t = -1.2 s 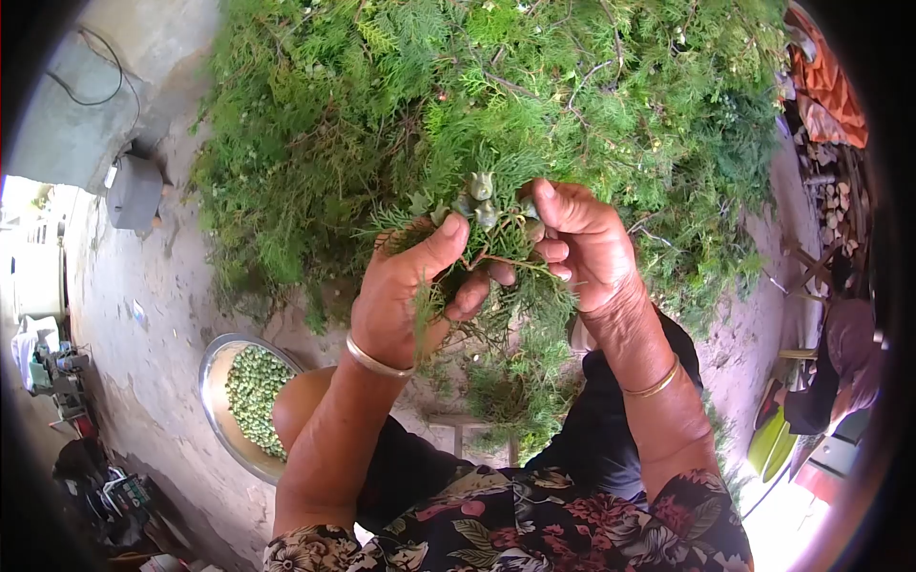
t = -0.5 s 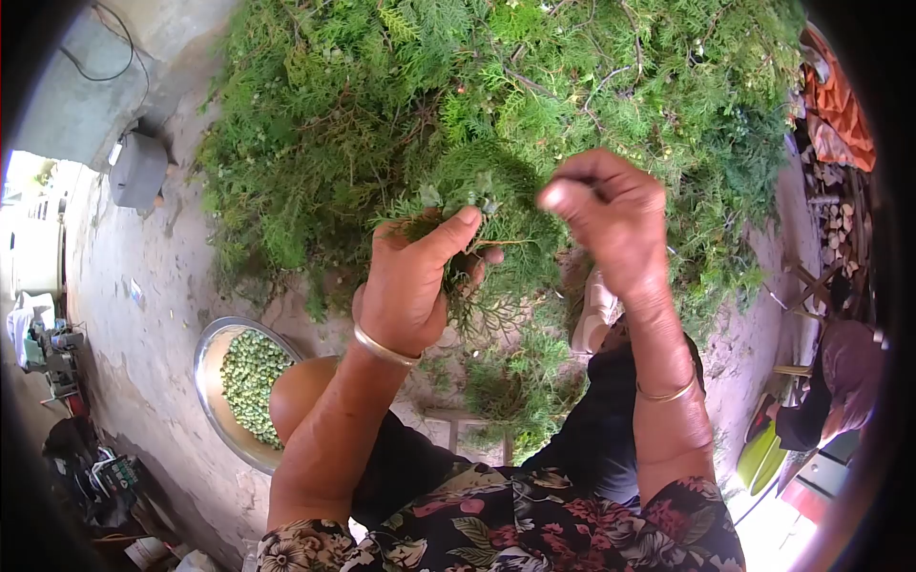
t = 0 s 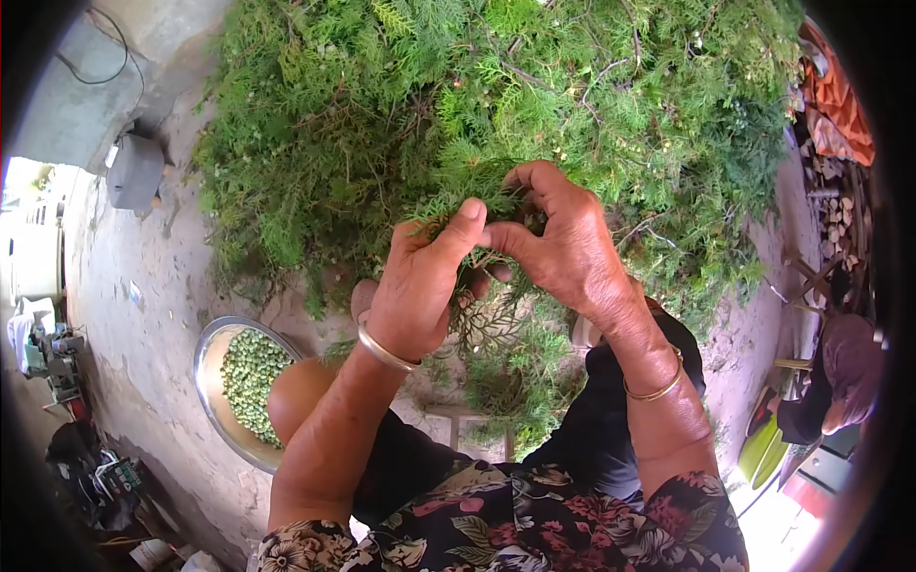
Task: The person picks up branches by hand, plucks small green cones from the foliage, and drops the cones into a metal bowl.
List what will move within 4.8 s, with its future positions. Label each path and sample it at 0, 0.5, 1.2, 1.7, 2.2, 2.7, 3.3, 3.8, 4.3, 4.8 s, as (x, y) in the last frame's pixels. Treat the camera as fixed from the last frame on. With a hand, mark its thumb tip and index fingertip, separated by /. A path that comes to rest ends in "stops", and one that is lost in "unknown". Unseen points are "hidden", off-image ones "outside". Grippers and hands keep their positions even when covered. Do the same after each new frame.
green cypress sprig: (479, 229) (480, 226) (488, 224) (497, 234) (508, 236) (517, 233) (487, 227) stops
handful of small green cones: hidden hidden hidden hidden hidden (647, 153) (562, 241) (567, 220) (572, 201) (537, 208)
left hand: (480, 207)/(502, 223) (491, 226)/(502, 229) (491, 234)/(506, 225) (491, 235)/(505, 232) (498, 233)/(508, 227) (489, 239)/(492, 237) (493, 223)/(498, 224) (507, 244)/(516, 241) (498, 242)/(499, 242) (496, 247)/(501, 242)
right hand: (491, 229)/(514, 189) (505, 233)/(511, 200) (513, 225)/(520, 200) (533, 193)/(522, 198) (529, 201)/(524, 217) (657, 133)/(628, 133) (542, 204)/(536, 201) (505, 218)/(508, 225) (575, 160)/(544, 172) (501, 218)/(505, 206)

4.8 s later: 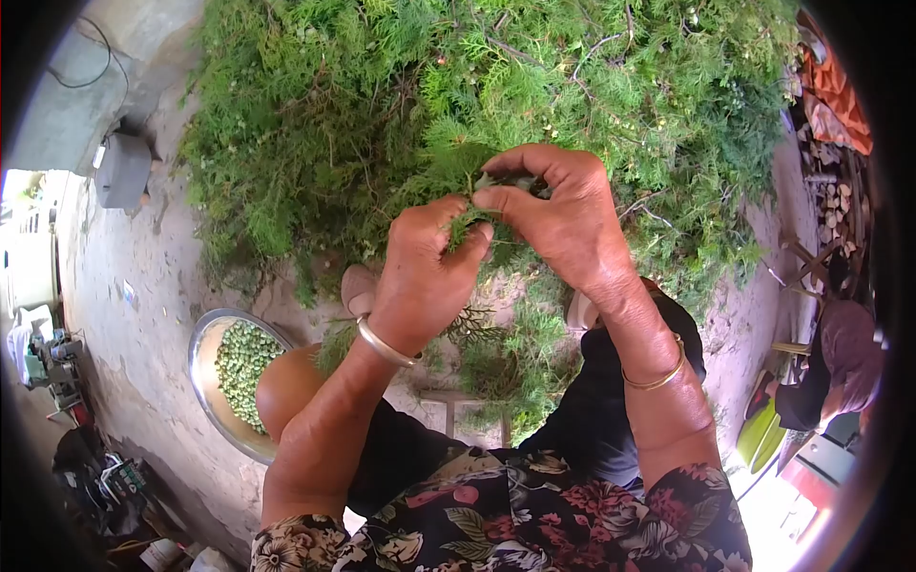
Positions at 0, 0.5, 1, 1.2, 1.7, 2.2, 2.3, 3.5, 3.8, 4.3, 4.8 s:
green cypress sprig: (465, 207) (481, 201) (411, 162) (361, 148) (268, 156) (174, 174) (214, 200) (732, 263) (748, 475) hidden hidden
handful of small green cones: (524, 184) (574, 165) (617, 149) (625, 153) hidden hidden hidden hidden hidden hidden hidden
left hand: (481, 228)/(486, 222) (499, 227)/(495, 219) (358, 158)/(392, 163) (302, 151)/(341, 154) (172, 268)/(194, 262) (154, 210)/(163, 214) (168, 216)/(182, 208) (324, 236)/(334, 237) (284, 219)/(296, 212) (426, 259)/(416, 261) (496, 282)/(486, 256)
right hand: (484, 195)/(490, 183) (511, 165)/(507, 166) (621, 120)/(600, 112) (628, 99)/(598, 109) unknown

